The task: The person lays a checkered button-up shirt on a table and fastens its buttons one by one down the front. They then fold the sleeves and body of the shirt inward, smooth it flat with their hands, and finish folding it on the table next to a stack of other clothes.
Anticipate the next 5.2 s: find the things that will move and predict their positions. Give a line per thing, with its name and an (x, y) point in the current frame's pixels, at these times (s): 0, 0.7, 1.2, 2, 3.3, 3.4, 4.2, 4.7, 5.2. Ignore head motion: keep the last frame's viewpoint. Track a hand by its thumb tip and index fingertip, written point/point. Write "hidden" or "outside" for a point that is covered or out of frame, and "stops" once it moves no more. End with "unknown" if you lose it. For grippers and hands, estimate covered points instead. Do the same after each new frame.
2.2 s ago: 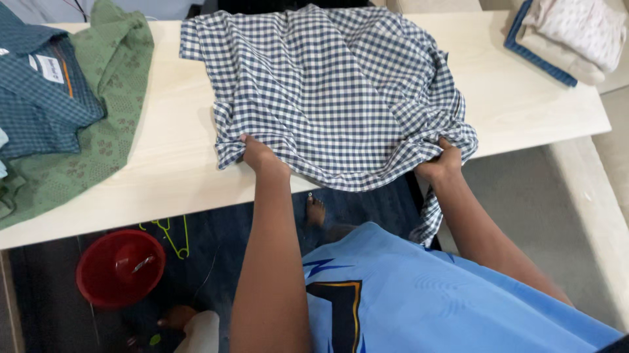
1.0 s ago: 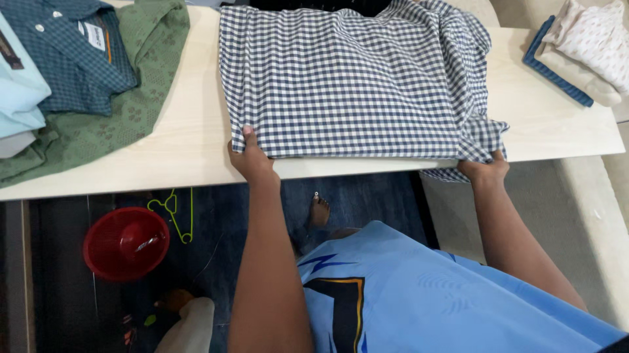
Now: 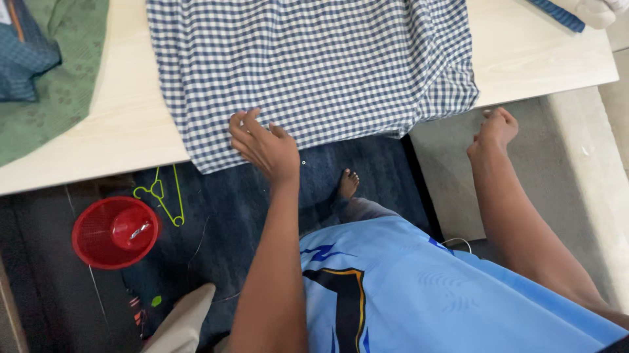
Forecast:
navy and white checkered shirt: (314, 59) (314, 49) (340, 28) (370, 25) (306, 55) (302, 63) (333, 61) (347, 37) (332, 47)
left hand: (272, 129)/(256, 111) (416, 45)/(432, 33) (452, 23)/(468, 12) (464, 31)/(469, 7) (318, 81)/(309, 67) (341, 97)/(337, 89) (262, 154)/(265, 161) (235, 78)/(233, 84) (229, 122)/(220, 129)
right hand: (493, 117)/(493, 111) (457, 70)/(467, 72) (469, 92)/(462, 99) (485, 111)/(484, 122) (464, 122)/(493, 118) (464, 128)/(480, 131) (495, 135)/(491, 133) (454, 123)/(428, 142) (445, 141)/(430, 155)

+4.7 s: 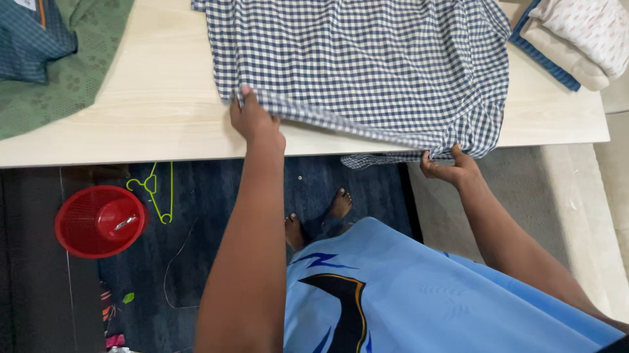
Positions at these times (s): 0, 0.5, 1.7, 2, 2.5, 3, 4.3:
navy and white checkered shirt: (359, 54) (343, 63) (369, 66) (393, 67) (375, 68) (341, 67) (302, 77)
left hand: (245, 84)/(241, 90) (234, 126)/(223, 133) (295, 90)/(283, 85) (292, 85)/(293, 84) (235, 61)/(247, 77) (224, 114)/(219, 120) (356, 51)/(343, 36)
right hand: (458, 147)/(430, 164) (447, 164)/(431, 177) (304, 128)/(306, 89) (355, 90)/(364, 89) (310, 98)/(305, 91) (262, 151)/(254, 145) (507, 38)/(501, 31)

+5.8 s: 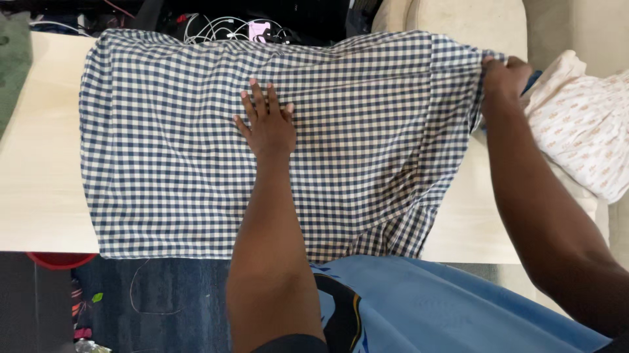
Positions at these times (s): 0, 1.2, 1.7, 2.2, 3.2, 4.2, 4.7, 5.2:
navy and white checkered shirt: (275, 145) (249, 155) (241, 152) (242, 152) (279, 130) (291, 143) (284, 154) (264, 133)
left hand: (286, 105)/(268, 85) (238, 163)/(222, 144) (311, 178)/(301, 151) (312, 174)/(301, 149) (165, 215)/(166, 217) (158, 243)/(157, 248) (154, 204)/(133, 200) (100, 142)/(82, 140)
right hand: (481, 55)/(492, 52) (446, 154)/(446, 157) (425, 213)/(421, 204) (411, 239)/(418, 227) (427, 220)/(428, 216) (440, 217)/(441, 220) (393, 184)/(397, 179) (315, 142)/(313, 137)

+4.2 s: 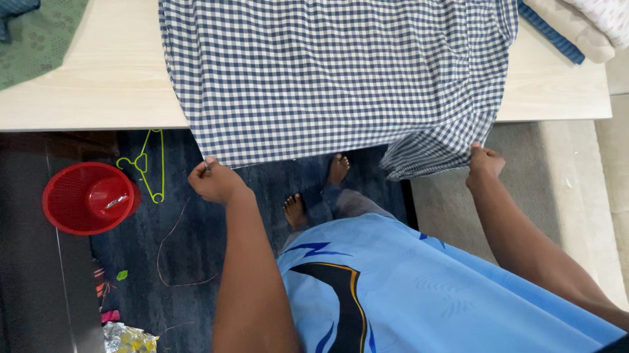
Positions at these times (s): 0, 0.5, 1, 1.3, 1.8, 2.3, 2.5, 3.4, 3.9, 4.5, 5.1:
navy and white checkered shirt: (339, 61) (342, 56) (321, 38) (318, 32) (324, 26) (329, 25) (316, 26) (302, 44) (298, 46) (302, 72) (307, 50)
left hand: (209, 159)/(207, 165) (214, 106)/(196, 99) (160, 44)/(143, 41) (158, 11)/(148, 14) (171, 22)/(159, 26) outside/(161, 24) (137, 1)/(135, 18) (312, 36)/(293, 19) (318, 22)/(305, 17) outside outside
right hand: (475, 145)/(476, 149) (440, 96)/(445, 90) (365, 54)/(364, 49) (364, 46)/(363, 41) (371, 45)/(368, 40) (374, 44)/(368, 42) (375, 45)/(372, 42) (495, 35)/(525, 28) (494, 51)/(513, 32) (464, 1)/(465, 8) outside

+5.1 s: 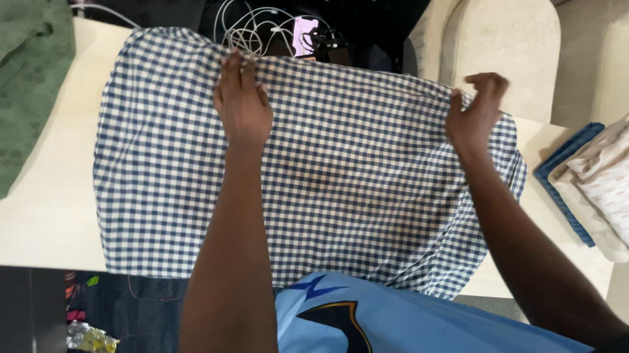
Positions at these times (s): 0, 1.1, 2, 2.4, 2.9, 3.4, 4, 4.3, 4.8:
navy and white checkered shirt: (300, 172) (311, 171) (314, 175) (320, 179) (284, 184) (286, 201) (300, 183) (301, 176) (293, 180)
left hand: (260, 82)/(250, 62) outside (253, 145)/(235, 111) (287, 165)/(275, 132) (270, 192)/(251, 165) (328, 243)/(316, 213) (207, 226)/(167, 215) (259, 228)/(230, 207) (221, 220)/(184, 199)
right hand: (457, 95)/(469, 81) (330, 105)/(340, 86) (484, 192)/(501, 184) (478, 179)/(499, 168) (462, 207)/(483, 183) (371, 248)/(384, 216) (443, 224)/(474, 215) (417, 228)/(440, 208) (427, 219)/(446, 199)

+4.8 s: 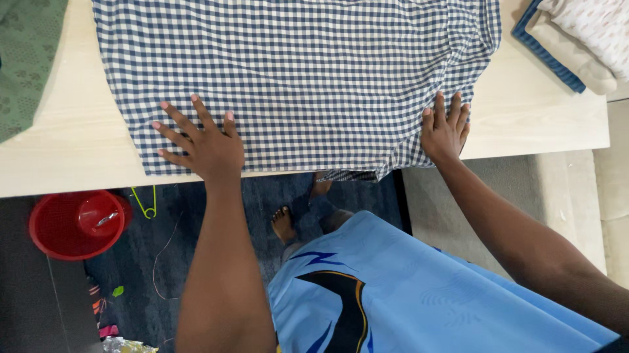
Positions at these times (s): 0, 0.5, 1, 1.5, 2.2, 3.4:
navy and white checkered shirt: (293, 74) (303, 72) (316, 72) (295, 89) (310, 77) (341, 70)
left hand: (229, 114)/(192, 96) (221, 127)/(186, 112) (309, 170)/(288, 166) (401, 152)/(351, 141) (434, 174)/(414, 156) (434, 142)/(442, 124)
right hand: (427, 110)/(441, 93) (469, 129)/(495, 129) (431, 151)/(432, 145) (440, 152)/(429, 152) (423, 195)/(424, 179) (492, 150)/(501, 137)

